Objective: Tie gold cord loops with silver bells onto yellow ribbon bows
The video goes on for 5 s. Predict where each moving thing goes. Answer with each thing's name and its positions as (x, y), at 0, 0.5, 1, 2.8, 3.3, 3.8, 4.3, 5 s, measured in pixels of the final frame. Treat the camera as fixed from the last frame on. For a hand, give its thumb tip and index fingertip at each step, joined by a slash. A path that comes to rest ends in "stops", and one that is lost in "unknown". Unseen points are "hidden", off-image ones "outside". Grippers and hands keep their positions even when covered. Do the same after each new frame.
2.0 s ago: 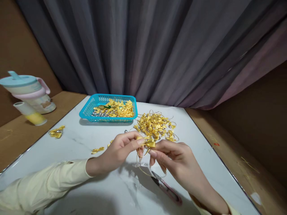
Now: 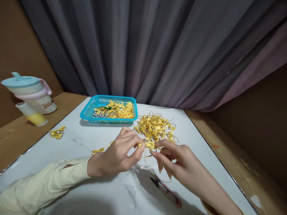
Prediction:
yellow ribbon bow with gold cord loop and bell: (148, 145) (148, 145) (144, 151) (146, 146) (147, 147) (149, 153) (148, 154) (143, 157)
needle with thin yellow thread: (149, 166) (155, 154) hidden hidden hidden (220, 140) (164, 154) (155, 149)
left hand: (142, 145)/(142, 153) (143, 146)/(142, 153) (145, 150)/(144, 159) (143, 144)/(141, 152) (143, 146)/(142, 152) (145, 150)/(142, 159) (146, 150)/(142, 158) (140, 155)/(137, 162)
right hand: (153, 151)/(152, 151) (167, 156)/(162, 152) (151, 149)/(155, 161) unknown

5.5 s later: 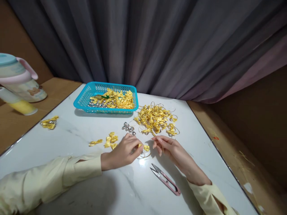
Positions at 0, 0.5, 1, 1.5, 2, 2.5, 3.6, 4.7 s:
yellow ribbon bow with gold cord loop and bell: (144, 148) (145, 151) (146, 151) (146, 151) (146, 151) (147, 151) (146, 153) (146, 148)
needle with thin yellow thread: (153, 139) hidden hidden hidden hidden hidden (175, 146) hidden
left hand: (142, 146)/(140, 152) (145, 152)/(142, 158) (145, 152)/(143, 158) (144, 150)/(142, 159) (146, 153)/(144, 157) (145, 151)/(144, 159) (144, 152)/(141, 158) (143, 147)/(143, 153)
right hand: (156, 139)/(151, 142) (147, 153)/(146, 152) (148, 154)/(148, 153) (149, 154)/(148, 154) (149, 153)/(147, 154) (150, 154)/(147, 153) (197, 126)/(193, 124) (148, 154)/(146, 167)

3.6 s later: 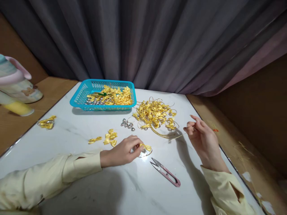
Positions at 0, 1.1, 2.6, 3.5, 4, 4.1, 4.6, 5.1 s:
yellow ribbon bow with gold cord loop and bell: (145, 148) (145, 142) stops
left hand: (143, 146)/(140, 153) (142, 142)/(142, 147) (142, 139)/(140, 147) (143, 140)/(138, 145) (143, 138)/(138, 145) (143, 138)/(138, 144) (143, 139)/(139, 146) (142, 141)/(139, 144)
right hand: (195, 118)/(191, 117) (147, 148)/(146, 161) (147, 148)/(144, 158) (149, 150)/(145, 157) (149, 149)/(148, 159) (149, 149)/(149, 160) (148, 149)/(148, 161) (148, 147)/(147, 159)

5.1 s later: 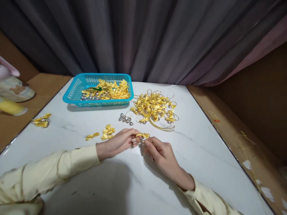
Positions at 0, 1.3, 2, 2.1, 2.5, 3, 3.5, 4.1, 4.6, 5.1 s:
right hand: (146, 141)/(145, 152) (146, 144)/(145, 155) (146, 144)/(145, 155) (146, 144)/(146, 156) (146, 143)/(145, 155) (146, 143)/(142, 152) (146, 144)/(141, 148) (146, 144)/(141, 148) (146, 145)/(141, 148) (146, 142)/(142, 146)

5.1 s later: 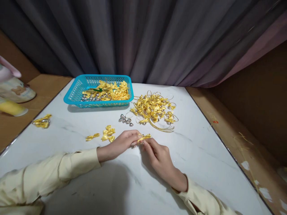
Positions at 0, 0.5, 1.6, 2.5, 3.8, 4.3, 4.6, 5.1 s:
yellow ribbon bow with gold cord loop and bell: (143, 138) (143, 139) (142, 141) (138, 147) (144, 145) stops
left hand: (141, 137)/(137, 143) (141, 139)/(138, 144) (140, 143)/(137, 149) (140, 148)/(134, 153) (141, 146)/(137, 153) stops
right hand: (146, 143)/(142, 146) (146, 147)/(143, 152) (146, 146)/(146, 149) (143, 147)/(140, 146) unknown

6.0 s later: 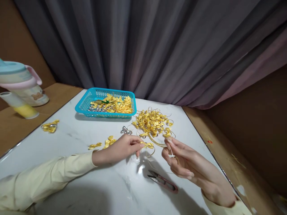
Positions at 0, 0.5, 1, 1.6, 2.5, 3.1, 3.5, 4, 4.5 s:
yellow ribbon bow with gold cord loop and bell: (148, 145) (149, 137) (150, 136) (151, 137) (149, 134) (148, 134) (148, 136) (150, 147) (149, 139)
needle with thin yellow thread: (172, 153) (160, 141) (154, 140) (151, 143) (146, 148) (148, 145) (152, 141) (149, 143) (154, 153)
left hand: (145, 145)/(140, 154) (149, 137)/(140, 149) (150, 135)/(146, 145) (149, 138)/(147, 146) (148, 137)/(146, 141) (147, 138)/(144, 142) (145, 139)/(142, 145) (143, 151)/(137, 156) (148, 143)/(140, 145)
right hand: (167, 141)/(171, 149) (166, 137)/(164, 140) (156, 144)/(150, 154) (149, 148)/(146, 155) (153, 147)/(155, 143) (153, 143)/(151, 146) (155, 142)/(158, 147) (151, 136)/(150, 144) (160, 136)/(164, 143)

